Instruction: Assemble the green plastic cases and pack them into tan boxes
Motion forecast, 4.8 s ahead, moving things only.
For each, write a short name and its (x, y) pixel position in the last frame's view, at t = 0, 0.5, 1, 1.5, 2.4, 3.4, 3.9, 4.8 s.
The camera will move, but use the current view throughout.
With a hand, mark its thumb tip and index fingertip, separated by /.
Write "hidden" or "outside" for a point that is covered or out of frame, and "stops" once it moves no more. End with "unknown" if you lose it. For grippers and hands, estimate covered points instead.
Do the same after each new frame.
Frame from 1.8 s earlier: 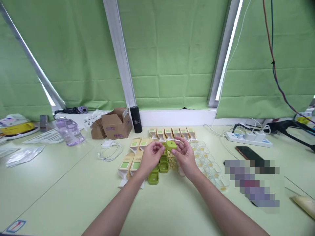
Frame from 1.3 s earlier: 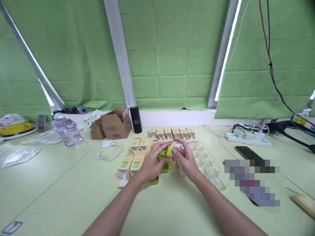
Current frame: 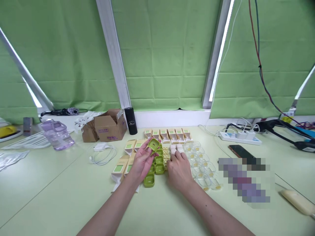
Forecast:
green plastic case base: (154, 145) (154, 144) (152, 143) (156, 146) (158, 147) (161, 151) (163, 153) (164, 154)
left hand: (154, 149)/(153, 137) (153, 147)/(153, 138) (152, 147)/(151, 137) (155, 149)/(155, 139) (158, 150)/(158, 140) (159, 151)/(163, 146) (161, 152)/(164, 147) (165, 156)/(167, 149)
right hand: (171, 172)/(170, 169) (170, 171)/(169, 169) (170, 167)/(168, 164) (169, 151)/(171, 149) (172, 148)/(171, 147) (169, 151)/(166, 149) (169, 155)/(163, 153) (169, 154)/(166, 156)

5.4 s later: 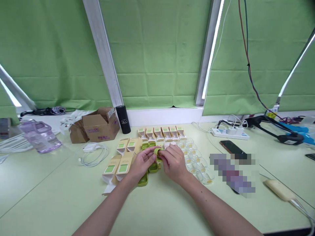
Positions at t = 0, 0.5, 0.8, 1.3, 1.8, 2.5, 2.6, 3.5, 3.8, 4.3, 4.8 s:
left hand: (158, 155)/(160, 148) (153, 150)/(155, 143) (156, 152)/(154, 143) (154, 151)/(154, 149) (154, 151)/(154, 153) (154, 151)/(153, 153) (154, 151)/(153, 153) (149, 149)/(150, 149) (157, 159)/(155, 145) (157, 158)/(156, 147) (156, 158)/(157, 147)
right hand: (162, 153)/(158, 157) (163, 157)/(157, 149) (159, 157)/(158, 144) (163, 155)/(161, 144) (163, 157)/(160, 146) (162, 157)/(160, 146) (162, 157)/(159, 147) (163, 157)/(160, 145) (163, 157)/(158, 145) (163, 158)/(156, 153) (162, 158)/(155, 153)

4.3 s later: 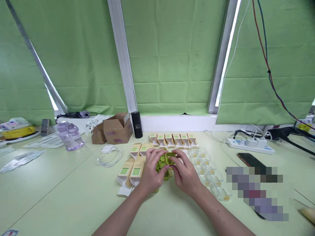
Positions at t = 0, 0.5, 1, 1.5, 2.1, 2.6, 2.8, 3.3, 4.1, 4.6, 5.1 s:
green plastic case base: (170, 159) (170, 158) (171, 156) (172, 152) (168, 158) (159, 148) (158, 148) (158, 149) (159, 150) (160, 145) (163, 148)
left hand: (168, 164)/(169, 153) (168, 164)/(169, 153) (163, 161)/(165, 151) (164, 162)/(165, 151) (165, 163)/(168, 152) (161, 153)/(157, 144) (159, 154)/(155, 144) (160, 155)/(156, 145) (162, 156)/(157, 145) (164, 149)/(159, 139) (166, 154)/(161, 143)
right hand: (174, 165)/(168, 159) (174, 164)/(168, 159) (175, 163)/(169, 160) (175, 156)/(173, 153) (178, 155)/(176, 161) (182, 174)/(180, 171) (184, 180)/(181, 173) (185, 178)/(180, 174) (178, 151)/(176, 151) (176, 145)/(177, 145) (175, 152)/(176, 143)

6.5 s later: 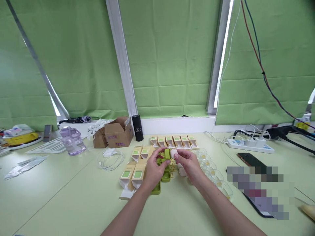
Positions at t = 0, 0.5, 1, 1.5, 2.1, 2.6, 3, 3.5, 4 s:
right hand: (173, 154)/(172, 152) (173, 156)/(171, 154) (172, 155)/(170, 154) (173, 153)/(172, 150) (171, 159)/(171, 147) stops

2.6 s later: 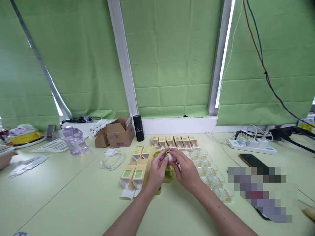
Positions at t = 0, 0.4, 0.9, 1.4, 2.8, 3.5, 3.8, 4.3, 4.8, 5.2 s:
white rounded insert: (171, 157) (171, 158) (171, 158) (171, 158) (172, 157) (174, 150) (173, 149) (172, 150) (170, 152) (169, 153)
left hand: (169, 156)/(170, 148) (171, 157)/(170, 150) (173, 158)/(169, 150) (172, 158)/(169, 150) (173, 158)/(170, 147) (166, 154)/(164, 148) (167, 159)/(168, 147) (170, 159)/(170, 149) (168, 152)/(167, 151) (166, 150)/(166, 153)
right hand: (174, 161)/(167, 151) (173, 161)/(167, 153) (174, 161)/(167, 154) (174, 161)/(167, 154) (175, 163)/(171, 148) (174, 154)/(176, 147) (176, 152)/(176, 151) (176, 151)/(174, 155) (199, 163)/(198, 165) (220, 196)/(215, 198)

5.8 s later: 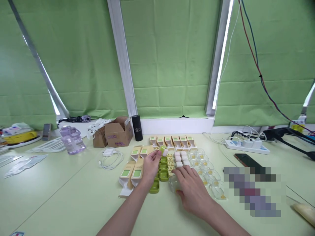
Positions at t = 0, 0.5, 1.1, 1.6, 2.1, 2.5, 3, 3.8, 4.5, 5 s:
green plastic case base: (162, 150) (158, 149) (159, 149) (159, 150) (160, 150) (162, 151) (165, 153) (168, 155) (170, 154) (173, 153)
white rounded insert: (165, 153) (161, 151) (162, 151) (163, 151) (163, 152) (164, 154) (167, 156) (167, 160) hidden hidden
clear cover with yellow sticker: (174, 184) (172, 157) (176, 153) (173, 156) (170, 155) (169, 158) (168, 160) (168, 162) (170, 157) (174, 155)
left hand: (162, 150)/(163, 152) (158, 148)/(161, 151) (158, 149)/(161, 151) (159, 149)/(161, 152) (160, 149)/(160, 150) (161, 150)/(162, 151) (164, 151)/(165, 153) (167, 153)/(166, 152) (171, 161)/(168, 150) (171, 161)/(166, 148)
right hand: (180, 190)/(172, 177) (173, 157)/(172, 152) (181, 148)/(178, 147) (177, 153)/(174, 148) (175, 155)/(173, 150) (173, 158)/(172, 153) (172, 158)/(171, 154) (168, 163)/(170, 151) (173, 158)/(173, 150) (178, 154)/(176, 149)

